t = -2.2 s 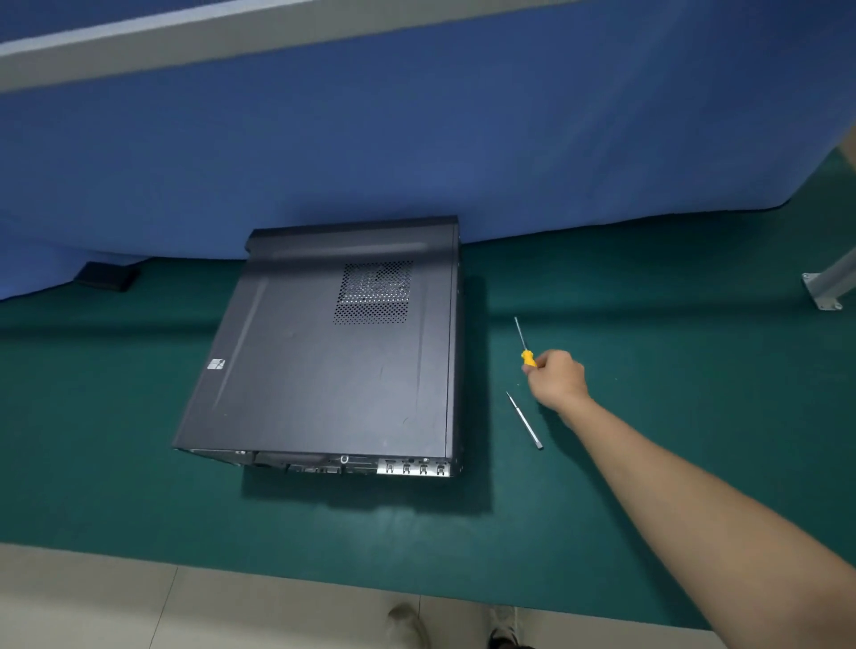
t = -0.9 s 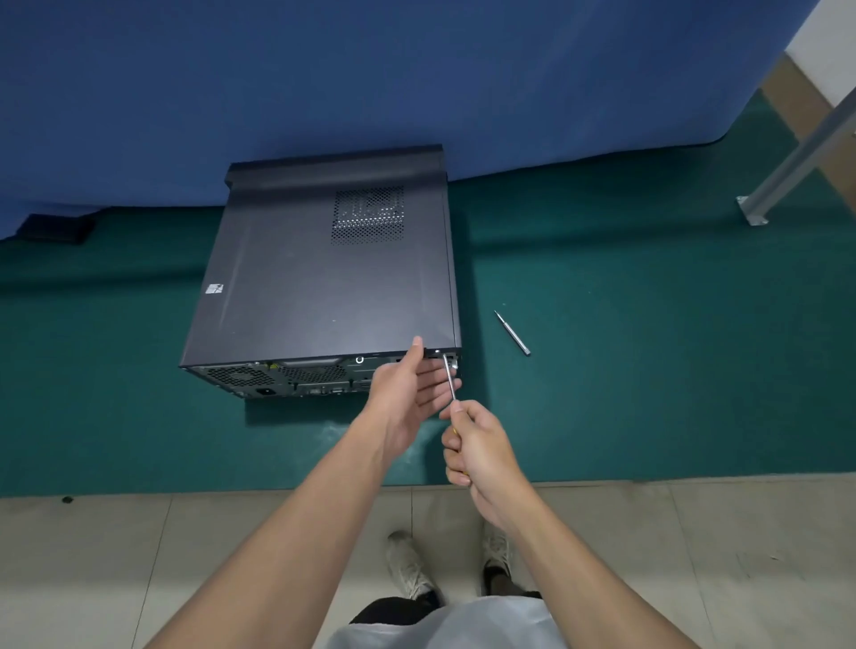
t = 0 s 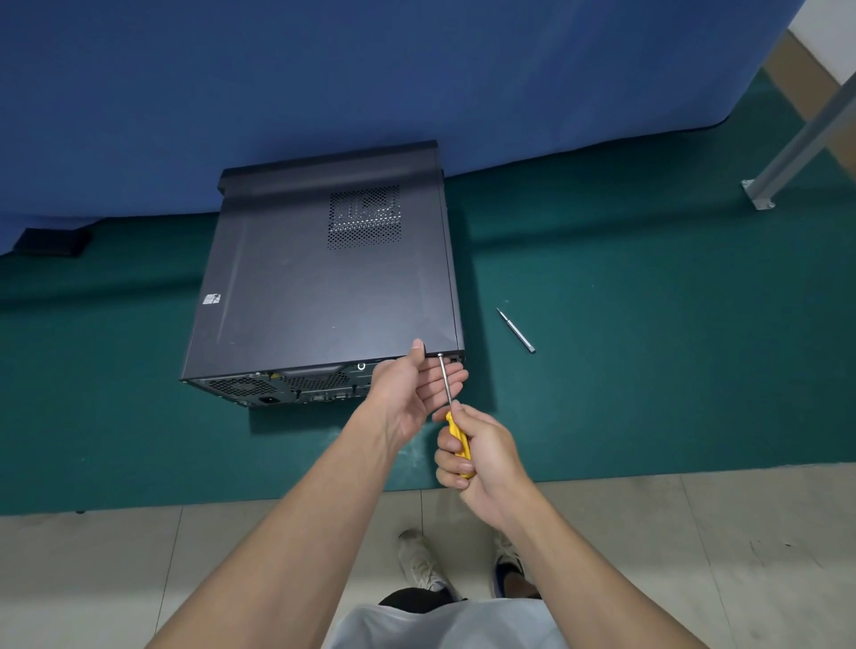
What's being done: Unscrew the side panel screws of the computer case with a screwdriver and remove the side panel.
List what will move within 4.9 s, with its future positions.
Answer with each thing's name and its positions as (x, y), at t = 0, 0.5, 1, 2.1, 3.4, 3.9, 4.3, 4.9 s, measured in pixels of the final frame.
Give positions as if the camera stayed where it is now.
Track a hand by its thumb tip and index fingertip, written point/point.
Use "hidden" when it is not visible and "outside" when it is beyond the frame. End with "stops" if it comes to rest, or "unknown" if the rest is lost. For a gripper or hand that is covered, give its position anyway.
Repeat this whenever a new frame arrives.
left hand: (424, 343)/(452, 367) (424, 342)/(450, 365) (425, 342)/(452, 365) (456, 371)/(451, 366) (453, 371)/(446, 366) stops
right hand: (450, 406)/(441, 420) (444, 395)/(440, 425) (441, 402)/(441, 424) (443, 443)/(441, 439) (443, 457)/(444, 439) (432, 443)/(439, 434) (435, 447)/(440, 436) (438, 449)/(433, 439)

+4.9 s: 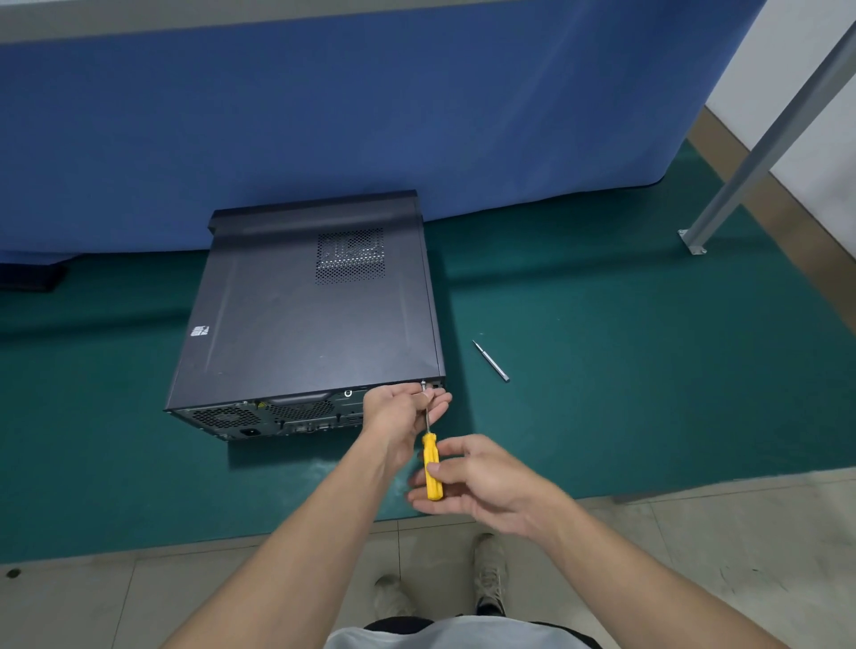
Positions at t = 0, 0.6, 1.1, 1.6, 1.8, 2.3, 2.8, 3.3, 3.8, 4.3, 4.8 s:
yellow-handled screwdriver: (429, 439) (435, 439) (432, 443) (433, 442) (431, 442) (436, 441) (435, 442) (454, 436) (516, 367) (511, 318) (465, 263)
small silver screw: (424, 384) (424, 384) (424, 384) (424, 385) (423, 385) (425, 384) (424, 385) (428, 391) (470, 378) (465, 329) (461, 292)
left hand: (432, 400)/(428, 389) (429, 386)/(430, 390) (429, 397)/(430, 390) (427, 397)/(430, 391) (426, 395)/(428, 392) (434, 395)/(434, 392) (429, 395)/(431, 391) (427, 382)/(430, 390) (470, 376)/(470, 374) (423, 314)/(404, 296) (407, 305)/(377, 283)
right hand: (423, 469)/(418, 461) (424, 478)/(439, 464) (425, 441)/(417, 456) (426, 456)/(414, 460) (420, 455)/(412, 460) (428, 447)/(420, 459) (432, 453)/(421, 456) (444, 442)/(456, 448) (475, 368)/(481, 375) (489, 325)/(495, 337) (467, 273)/(470, 272)

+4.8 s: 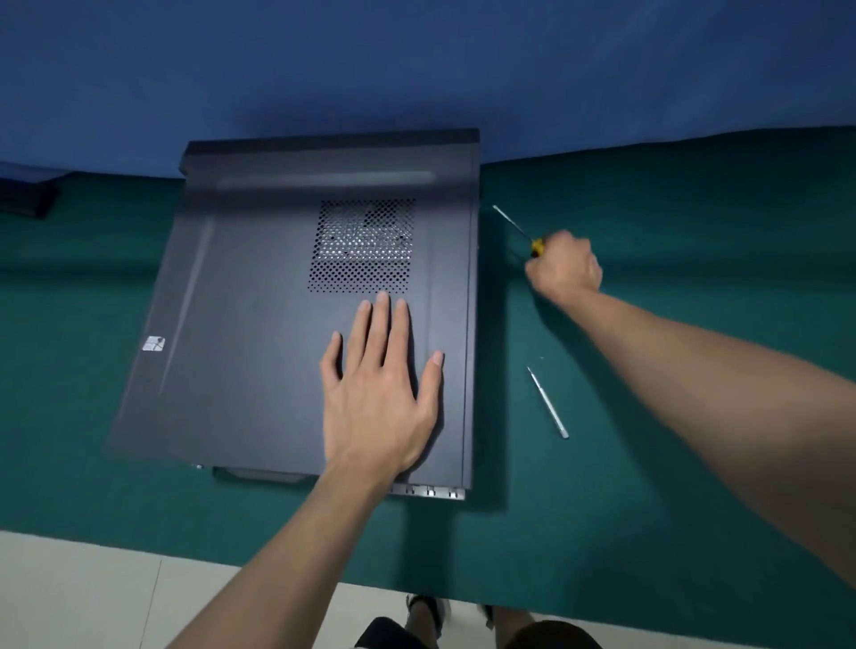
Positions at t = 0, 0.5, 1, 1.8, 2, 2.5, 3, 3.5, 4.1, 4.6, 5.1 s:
yellow-handled screwdriver: (538, 246) (546, 224) (553, 399) (235, 554) (215, 556) (191, 559) (183, 558) (184, 551) (170, 562) (162, 560) (134, 580)
small silver screw: (523, 304) (528, 247) (528, 247) hidden hidden hidden hidden hidden hidden hidden hidden
small silver screw: hidden hidden hidden hidden (209, 462) (209, 462) (209, 462) (207, 463) (212, 458) (207, 466) (195, 473)
left hand: (431, 353)/(394, 301) (427, 354)/(391, 302) (398, 382)/(394, 347) (187, 440)/(179, 482) (187, 446)/(217, 476) (192, 445)/(222, 475) (192, 445)/(219, 472) (194, 445)/(223, 470) (216, 490)/(204, 485) (210, 486)/(205, 482) (203, 472)/(200, 489)
right hand: (538, 264)/(542, 259) (541, 234)/(548, 237) (535, 390)/(537, 419) (230, 552)/(223, 569) (211, 550)/(199, 568) (197, 541)/(171, 568) (195, 537)/(155, 570) (200, 526)/(164, 569) (172, 537)/(158, 572) (159, 563)/(138, 593) (135, 580)/(115, 595)

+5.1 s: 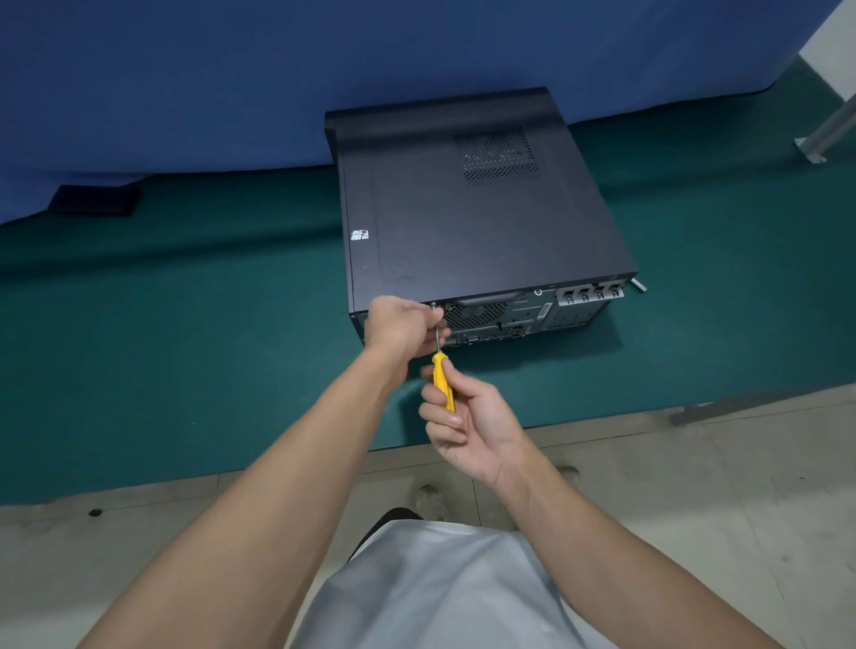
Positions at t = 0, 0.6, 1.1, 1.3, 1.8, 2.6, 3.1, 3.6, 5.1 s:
yellow-handled screwdriver: (439, 359) (439, 340) (436, 356) (442, 353) (442, 359) (440, 360) (441, 324) (436, 363) (447, 359)
left hand: (435, 309)/(440, 318) (411, 285)/(401, 249) (411, 283)/(401, 250) (412, 282)/(401, 250) (412, 282)/(401, 250) (412, 282)/(401, 251) (412, 284)/(401, 254) (447, 311)/(451, 331) (421, 283)/(444, 313)
right hand: (437, 361)/(425, 374) (445, 340)/(439, 373) (434, 334)/(426, 361) (435, 340)/(435, 355) (441, 335)/(432, 355) (439, 330)/(426, 348) (447, 343)/(439, 339) (451, 317)/(433, 335) (438, 365)/(443, 387)

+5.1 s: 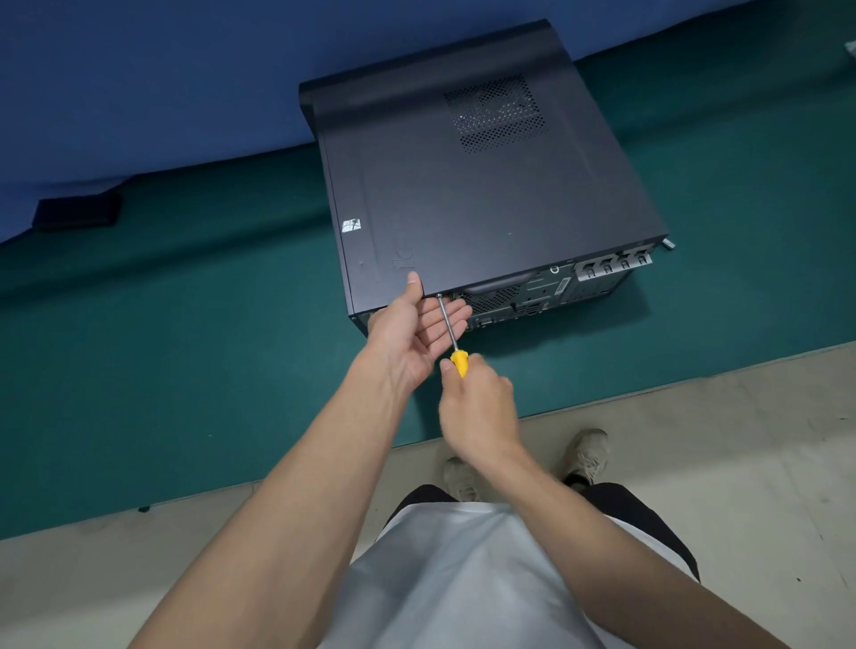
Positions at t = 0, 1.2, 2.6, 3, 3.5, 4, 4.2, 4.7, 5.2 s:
left hand: (423, 274)/(451, 303) (456, 310)/(452, 306) (451, 314)/(449, 304) stops

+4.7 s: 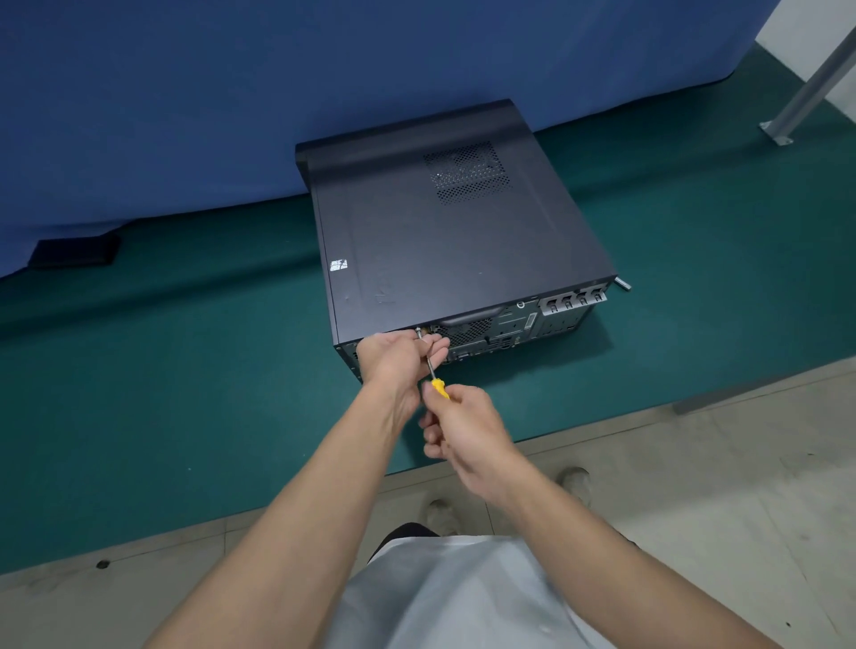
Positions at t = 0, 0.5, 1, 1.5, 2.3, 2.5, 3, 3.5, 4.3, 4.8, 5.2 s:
yellow-handled screwdriver: (437, 384) (437, 386) (445, 384) (442, 385) (515, 352) (527, 311) (580, 255) (673, 194) (597, 200) (623, 240) (629, 289)
small silver screw: (419, 331) (419, 331) (419, 330) (421, 331) (435, 335) (462, 326) (503, 223) (540, 133) stops
left hand: (430, 348)/(426, 335) (424, 346)/(424, 338) (425, 344)/(427, 336) (424, 340)/(428, 336) (426, 329)/(437, 337) (458, 321)/(458, 328) (528, 266)/(533, 269) (560, 172)/(545, 162) (531, 168)/(496, 158) (551, 231)/(538, 210) (550, 284)/(542, 314)
right hand: (425, 384)/(424, 406) (435, 384)/(423, 406) (443, 389)/(432, 410) (433, 393)/(427, 405) (481, 342)/(513, 376) (495, 293)/(496, 332) (531, 259)/(533, 267) (633, 201)/(637, 199) (579, 199)/(594, 218) (601, 234)/(618, 257) (625, 284)/(613, 314)

